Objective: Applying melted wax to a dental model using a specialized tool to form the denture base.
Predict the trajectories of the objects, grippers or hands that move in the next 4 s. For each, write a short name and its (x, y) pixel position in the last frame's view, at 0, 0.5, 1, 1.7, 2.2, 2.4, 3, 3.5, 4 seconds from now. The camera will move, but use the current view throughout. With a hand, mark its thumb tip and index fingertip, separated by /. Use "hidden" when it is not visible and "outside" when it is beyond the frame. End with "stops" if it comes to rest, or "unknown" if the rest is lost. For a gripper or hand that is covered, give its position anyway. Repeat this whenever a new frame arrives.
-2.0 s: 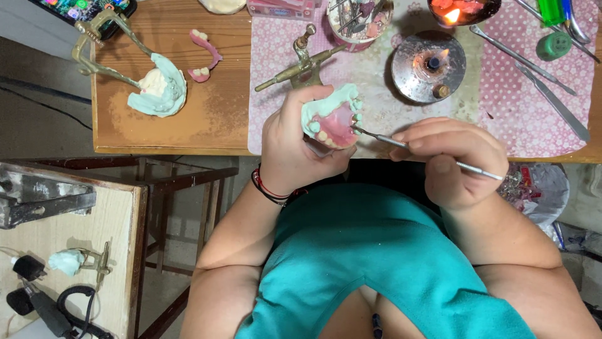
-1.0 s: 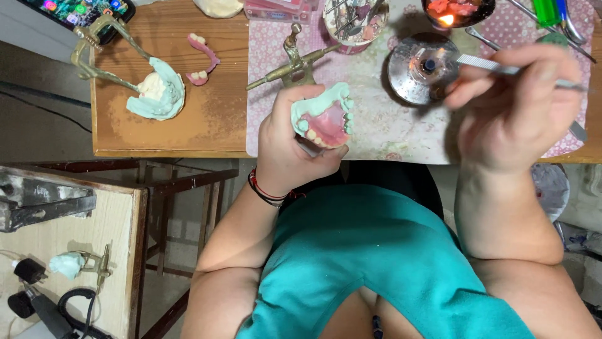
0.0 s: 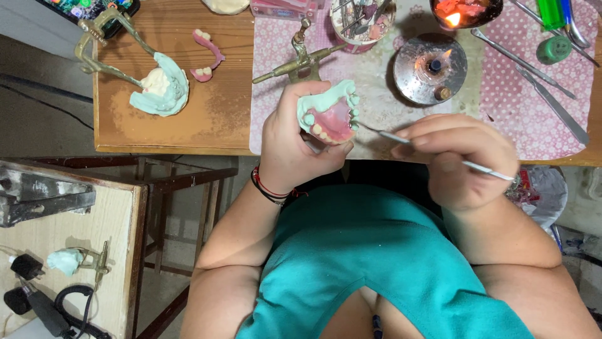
green dental model with pink wax denture on brass articulator arm: (328, 112) (324, 108) (319, 106) (316, 107) (316, 106) (315, 106) (308, 94) stops
metal wax spatula: (435, 152) (439, 126) (420, 120) (553, 69) (558, 60) (559, 61) (401, 173) (369, 177) (359, 175)
left hand: (346, 141)/(322, 89) (340, 139)/(320, 86) (337, 137)/(316, 81) (336, 137)/(315, 83) (335, 138)/(312, 84) (335, 138)/(312, 83) (331, 126)/(301, 73) stops
right hand: (446, 148)/(418, 145) (458, 115)/(428, 120) (440, 107)/(413, 115) outside/(555, 64) (591, 57)/(562, 49) (593, 58)/(563, 53) (389, 176)/(403, 186) (360, 176)/(378, 191) (352, 173)/(374, 193)

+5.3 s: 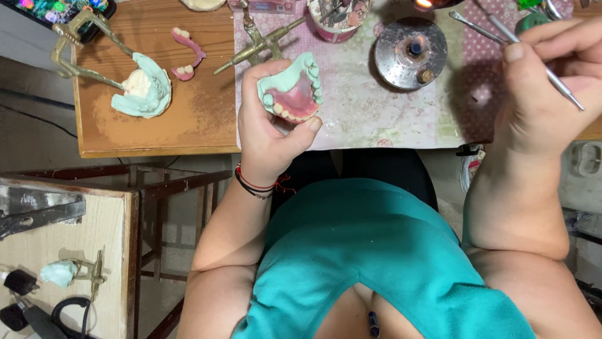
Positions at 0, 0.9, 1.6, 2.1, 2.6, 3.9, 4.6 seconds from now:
green dental model with pink wax denture on brass articulator arm: (291, 89) (290, 87) (290, 87) (291, 86) (290, 86) (339, 92) (321, 90)
metal wax spatula: (527, 51) (350, 169) (351, 169) (351, 162) (342, 164) (488, 63) (527, 7)
left hand: (315, 120)/(284, 68) (315, 118)/(283, 65) (314, 118)/(281, 65) (315, 117)/(283, 64) (315, 119)/(281, 65) (350, 119)/(326, 68) (344, 119)/(308, 71)
right hand: (513, 42)/(540, 53) (341, 165)/(364, 183) (339, 165)/(355, 177) (343, 157)/(369, 177) (334, 160)/(359, 179) (486, 57)/(480, 47) outside

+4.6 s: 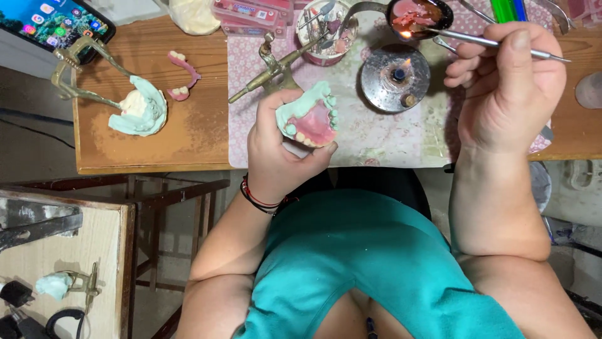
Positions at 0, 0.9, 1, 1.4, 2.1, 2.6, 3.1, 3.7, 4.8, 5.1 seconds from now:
metal wax spatula: (497, 44) (409, 139) (409, 142) (403, 153) (414, 153) (405, 147) (408, 144) (491, 44) (407, 117) (405, 122)
right hand: (517, 31)/(494, 35) (427, 136)/(408, 132) (424, 141)/(406, 136) (415, 152)/(398, 150) (431, 155)/(414, 148) (417, 145)/(397, 141) (419, 143)/(399, 140) (530, 33)/(497, 37) (419, 116)/(402, 109) (417, 123)/(398, 114)

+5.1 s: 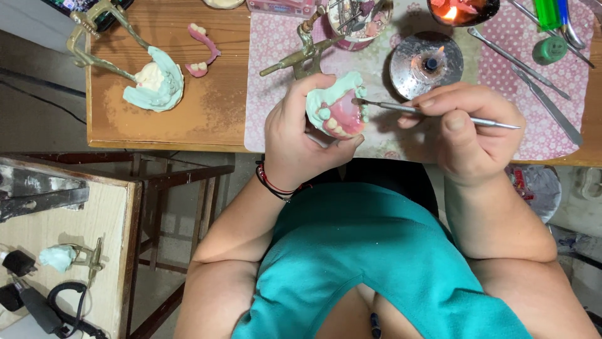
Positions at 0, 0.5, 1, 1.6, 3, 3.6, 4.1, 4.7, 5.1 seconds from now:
metal wax spatula: (437, 114) (433, 119) (447, 138) (433, 121) (552, 54) (561, 75) (547, 99) (496, 128) (430, 142)
left hand: (354, 134)/(328, 83) (355, 135)/(329, 84) (357, 135)/(329, 84) (355, 137)/(329, 84) (348, 140)/(328, 81) (347, 142)/(326, 84) (349, 146)/(330, 87) (354, 142)/(333, 87) (358, 140)/(336, 89)
right hand: (452, 115)/(429, 105) (441, 121)/(422, 112) (457, 136)/(433, 133) (445, 124)/(424, 114) (590, 52)/(573, 51) outside/(579, 74) outside/(570, 90) (528, 146)/(484, 131) (435, 152)/(416, 139)

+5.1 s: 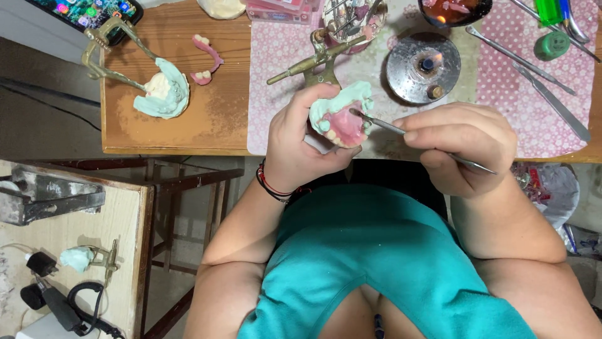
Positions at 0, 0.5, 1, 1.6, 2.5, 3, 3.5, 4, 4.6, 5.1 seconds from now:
green dental model with pink wax denture on brass articulator arm: (341, 113) (342, 113) (341, 110) (336, 106) (275, 111) (280, 111) (286, 113) (293, 105) (293, 103) (298, 105)
metal wax spatula: (423, 141) (424, 140) (477, 150) (541, 54) (435, 77) (438, 101) (427, 113) (402, 123) (406, 118) (409, 120)
left hand: (356, 141)/(332, 92) (357, 143)/(335, 93) (356, 142)/(332, 90) (353, 141)/(324, 86) (304, 142)/(256, 94) (307, 142)/(260, 91) (312, 145)/(264, 86) (316, 140)/(276, 78) (313, 137)/(279, 80) (317, 141)/(284, 80)
right hand: (428, 151)/(410, 138) (427, 149)/(412, 136) (468, 161)/(446, 139) (578, 74)/(560, 49) (461, 112)/(445, 83) (438, 112)/(435, 93) (425, 123)/(428, 104) (395, 128)/(403, 111) (401, 124)/(405, 103) (404, 128)/(413, 110)

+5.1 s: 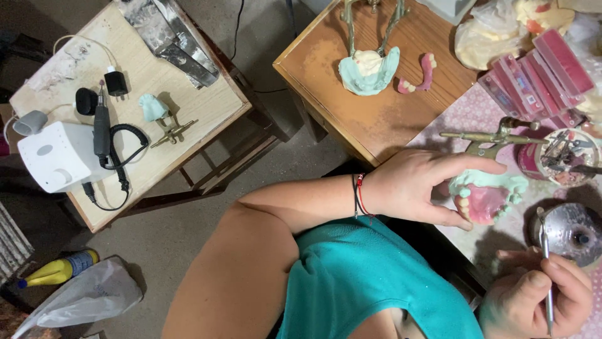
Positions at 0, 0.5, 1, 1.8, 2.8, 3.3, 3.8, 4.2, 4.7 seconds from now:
green dental model with pink wax denture on brass articulator arm: (486, 194) (492, 215) (497, 216) (509, 235) (513, 212) (492, 207) (494, 213) (501, 219) (508, 202)
metal wax spatula: (547, 276) (552, 277) (556, 281) (562, 266) (567, 240) (532, 218) (533, 214) (542, 227) hidden
left hand: (469, 228)/(499, 169) (479, 251)/(504, 188) (483, 252)/(509, 190) (498, 280)/(524, 212) (436, 219)/(443, 160) (469, 217)/(503, 206) (476, 212)/(517, 220) (490, 220)/(526, 223) (498, 215)/(531, 199)
right hand: (544, 280)/(552, 268) (549, 284)/(557, 273) (553, 288)/(560, 271) (487, 277)/(541, 275) (485, 251)/(563, 242) (469, 245)/(529, 229) (482, 251)/(532, 228) (497, 275)/(541, 234) outside/(594, 279)

